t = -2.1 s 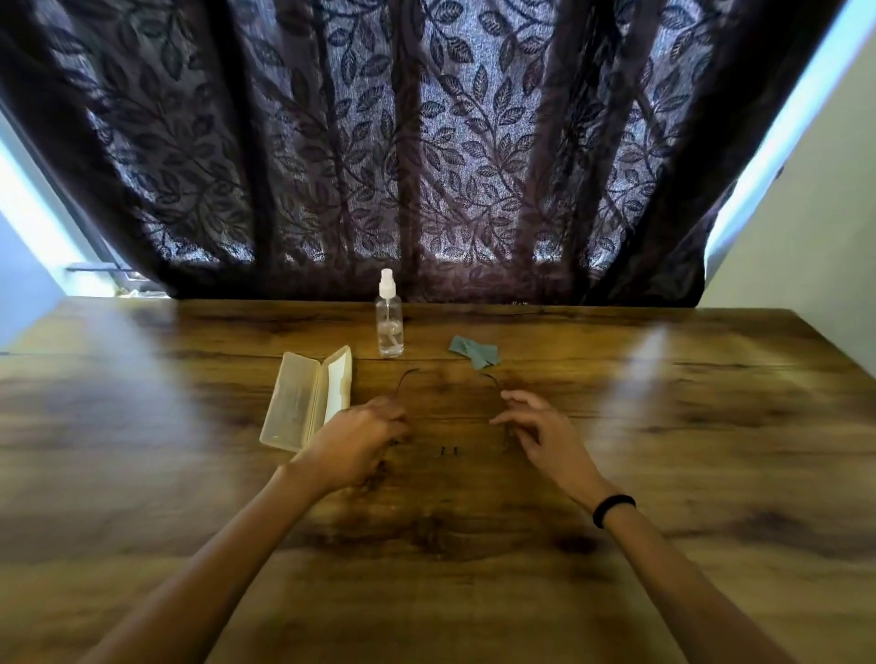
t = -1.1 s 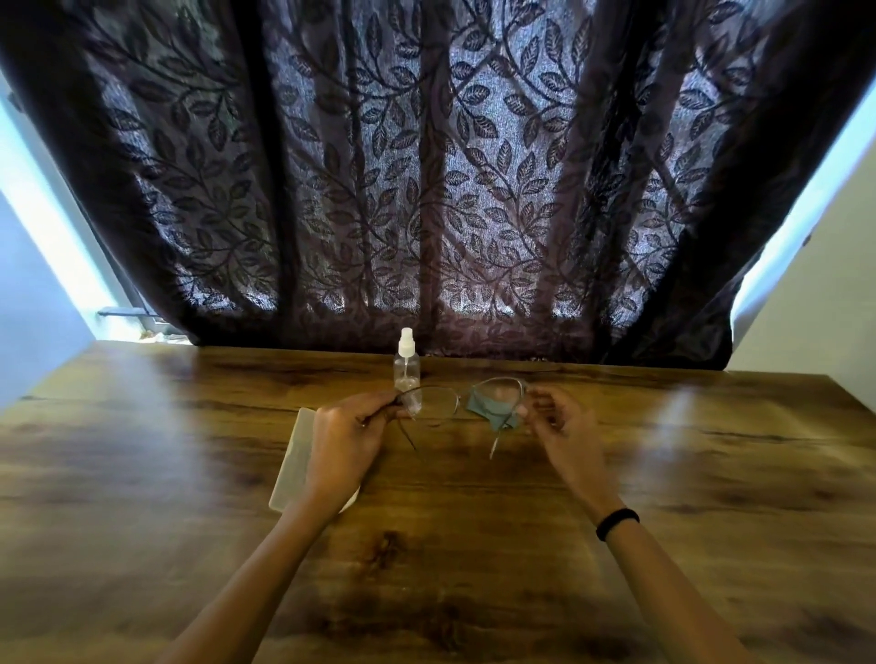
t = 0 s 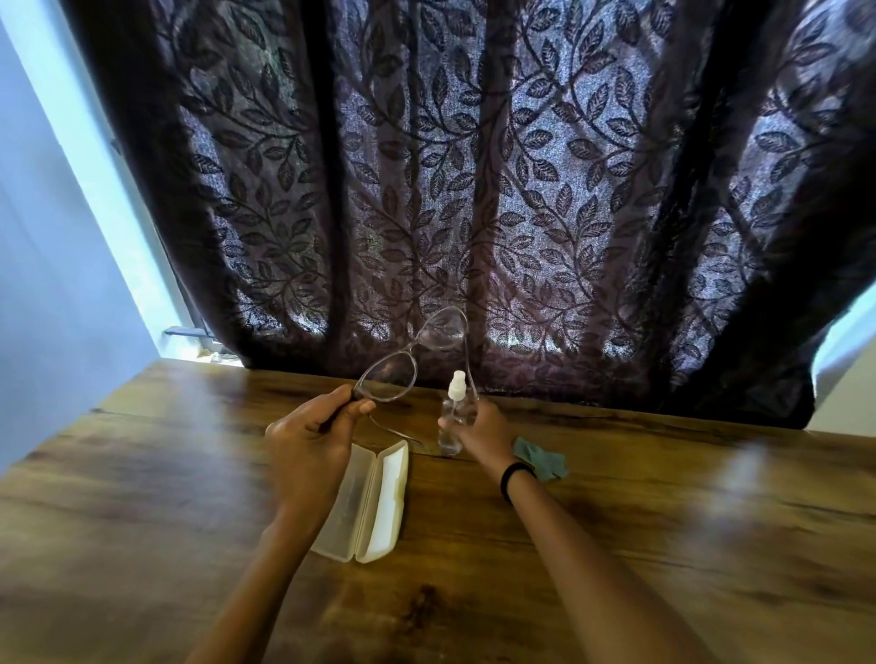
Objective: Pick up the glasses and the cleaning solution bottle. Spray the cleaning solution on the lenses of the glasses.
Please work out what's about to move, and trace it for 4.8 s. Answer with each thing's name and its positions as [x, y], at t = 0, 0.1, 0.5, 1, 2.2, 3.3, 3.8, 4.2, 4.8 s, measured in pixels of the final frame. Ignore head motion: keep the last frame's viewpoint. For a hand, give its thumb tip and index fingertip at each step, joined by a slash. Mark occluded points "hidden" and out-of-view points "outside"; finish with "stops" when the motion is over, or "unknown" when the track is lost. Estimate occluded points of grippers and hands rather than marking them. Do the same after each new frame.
clear-framed glasses: [415, 352] [419, 352] [443, 357] [465, 407] [475, 445] [469, 411] [448, 415] [454, 419] [441, 404]
clear spray bottle with white cap: [453, 415] [468, 413] [544, 408] [510, 495] [587, 518] [585, 557] stops
left hand: [370, 408]/[354, 378] [372, 408]/[362, 382] [398, 407]/[392, 377] [416, 453]/[417, 432] [422, 480]/[421, 452] [406, 453]/[401, 427] [386, 406]/[396, 385] [445, 408]/[448, 401] [418, 414]/[417, 406]
right hand: [444, 418]/[458, 401] [456, 416]/[468, 401] [536, 397]/[536, 388] [477, 452]/[518, 379] [553, 474]/[622, 401] [540, 447]/[531, 433] [525, 382]/[518, 381] [507, 384]/[502, 387] [563, 455]/[586, 405]

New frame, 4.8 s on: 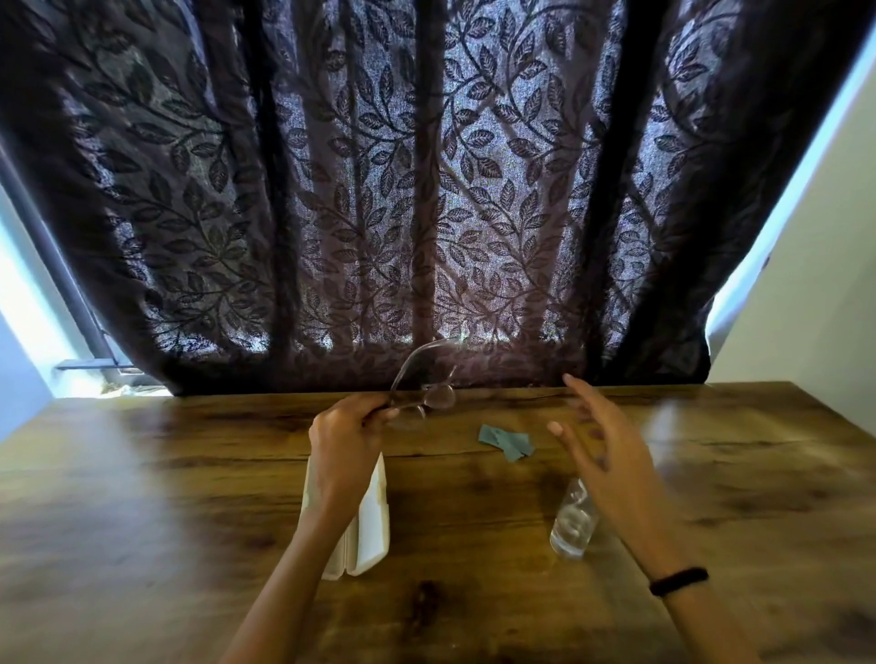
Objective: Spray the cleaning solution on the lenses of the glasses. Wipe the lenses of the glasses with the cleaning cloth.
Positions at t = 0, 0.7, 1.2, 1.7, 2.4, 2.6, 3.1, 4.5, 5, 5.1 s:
clear-framed glasses: [424, 396] [450, 401] [449, 405] [446, 405] [449, 404] [446, 406] [430, 403] [452, 381] [460, 377] [466, 374]
clear spray bottle with white cap: [575, 515] [492, 448] [521, 425] [589, 449] [601, 463] stops
green cleaning cloth: [506, 442] [506, 442] [506, 442] [506, 442] [506, 442] [506, 442] [491, 432] [448, 408] [450, 406] [455, 400]
left hand: [397, 411]/[395, 403] [411, 419]/[411, 407] [411, 425]/[410, 411] [405, 423]/[404, 411] [409, 423]/[405, 409] [406, 425]/[404, 412] [393, 423]/[391, 410] [416, 424]/[413, 411] [416, 417]/[416, 399] [417, 412]/[419, 394]
right hand: [551, 422]/[560, 376] [470, 444]/[471, 393] [498, 405]/[505, 361] [572, 421]/[603, 382] [564, 403]/[571, 381] [532, 409]/[526, 403] [498, 429]/[504, 432] [440, 416]/[435, 393] [452, 423]/[446, 392] [453, 422]/[453, 390]

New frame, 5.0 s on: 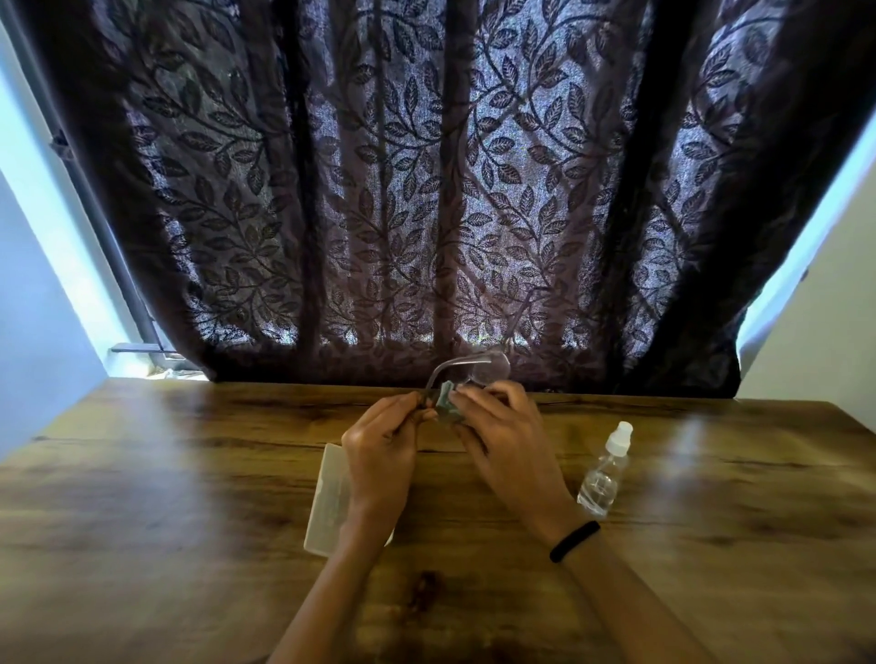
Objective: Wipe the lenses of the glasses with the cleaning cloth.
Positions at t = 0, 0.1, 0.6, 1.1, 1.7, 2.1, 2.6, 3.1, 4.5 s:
green cleaning cloth: [450, 403] [455, 397] [452, 401] [464, 392] [461, 393] [450, 395] [506, 395] [496, 371] [518, 383]
left hand: [423, 412]/[424, 395] [424, 408]/[427, 390] [422, 410]/[423, 390] [425, 405]/[429, 385] [420, 404]/[428, 390] [419, 406]/[424, 388] [416, 407]/[421, 393] [421, 411]/[424, 394] [416, 401]/[421, 375]
right hand: [457, 420]/[453, 391] [457, 420]/[461, 388] [455, 419]/[441, 398] [462, 408]/[450, 380] [459, 411]/[463, 376] [451, 406]/[438, 387] [492, 392]/[497, 372] [498, 378]/[489, 359] [508, 384]/[501, 367]

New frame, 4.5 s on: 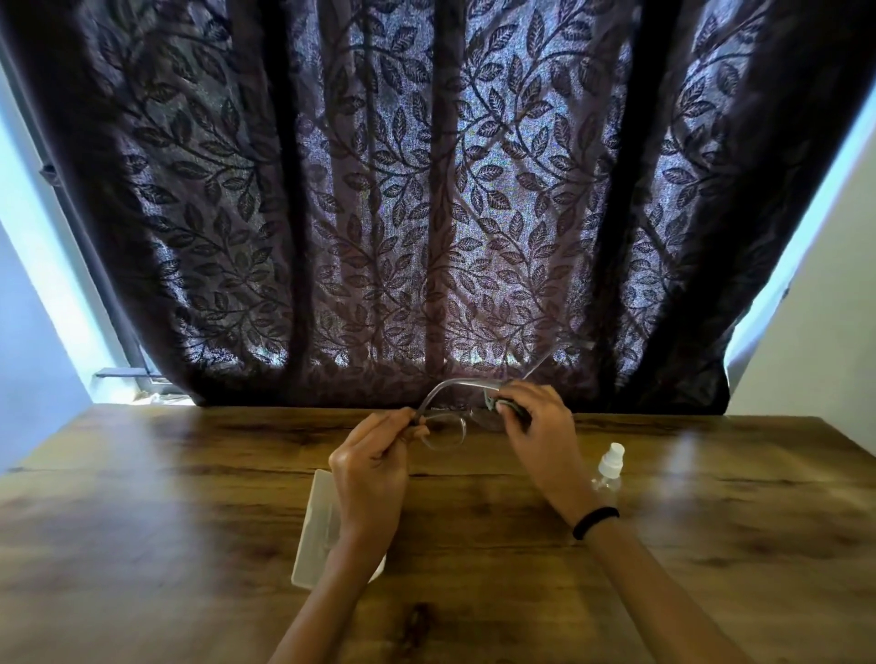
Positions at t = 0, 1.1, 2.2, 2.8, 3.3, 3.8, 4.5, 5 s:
clear-framed glasses: [467, 408] [461, 410] [447, 433] [454, 439] [470, 416] [469, 417] [463, 411] [473, 397]
green cleaning cloth: [509, 407] [493, 420] [519, 424] [495, 421] [515, 421] [502, 418] [477, 423] [480, 435]
left hand: [407, 426]/[412, 400] [403, 431]/[406, 408] [390, 432]/[381, 413] [472, 437]/[483, 396] [459, 419]/[454, 407] [456, 428]/[453, 437] [446, 425]/[452, 417] [437, 418]/[440, 410]
right hand: [500, 407]/[492, 390] [484, 428]/[478, 401] [505, 392]/[496, 401] [468, 409]/[475, 410] [489, 388]/[485, 394] [484, 399]/[484, 391] [456, 414]/[446, 399] [462, 427]/[454, 410]

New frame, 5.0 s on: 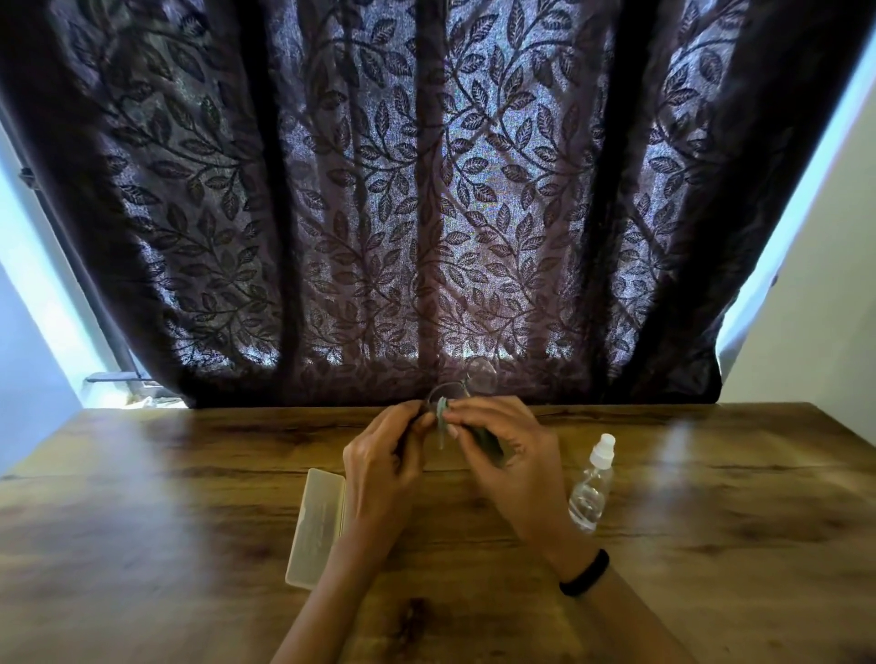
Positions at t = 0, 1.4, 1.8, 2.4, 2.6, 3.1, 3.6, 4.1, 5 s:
clear-framed glasses: [461, 392] [459, 412] [459, 411] [461, 410] [458, 411] [449, 411] [457, 401] [445, 406] [432, 406]
green cleaning cloth: [468, 430] [490, 400] [492, 395] [500, 407] [490, 405] [473, 415] [474, 426] [509, 426] [486, 432]
left hand: [425, 413]/[428, 406] [420, 426]/[427, 401] [421, 425]/[427, 400] [422, 426]/[428, 398] [423, 425]/[430, 399] [422, 426]/[428, 399] [418, 425]/[423, 395] [394, 425]/[405, 414] [371, 422]/[390, 433]
right hand: [450, 423]/[442, 406] [474, 399]/[467, 387] [480, 392]/[474, 378] [491, 403]/[489, 387] [473, 400]/[470, 385] [462, 405]/[458, 390] [468, 420]/[462, 396] [503, 416]/[503, 396] [485, 418]/[492, 396]

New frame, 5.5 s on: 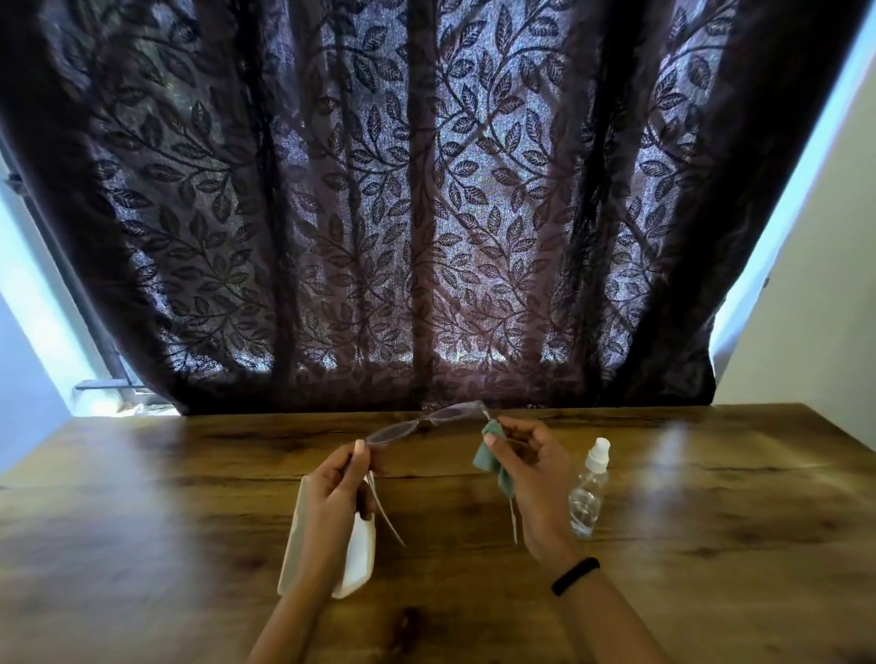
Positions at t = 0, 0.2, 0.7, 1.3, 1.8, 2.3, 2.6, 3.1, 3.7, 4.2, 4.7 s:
clear-framed glasses: [426, 423] [427, 436] [443, 458] [434, 441] [428, 441] [419, 449] [434, 454] [427, 457] [433, 478] [432, 479] [424, 455]
green cleaning cloth: [493, 455] [495, 437] [486, 448] [508, 434] [498, 437] [530, 467] [488, 486] [472, 488] [506, 453] [517, 419] [462, 490]
left hand: [363, 447]/[386, 459] [364, 436]/[363, 431] [459, 433]/[468, 418] [432, 419]/[435, 419] [417, 425]/[423, 415] [382, 405]/[382, 395] [387, 405]/[386, 394] [389, 401]/[396, 394] [401, 410]/[406, 405] [394, 404]/[399, 407] [376, 389]/[383, 393]
right hand: [488, 435]/[498, 420] [489, 426]/[498, 414] [464, 444]/[466, 432] [496, 436]/[497, 427] [480, 435]/[477, 424] [541, 457]/[539, 439] [500, 476]/[504, 467] [477, 479]/[483, 469] [502, 437]/[512, 431] [513, 424]/[525, 417] [459, 482]/[466, 469]

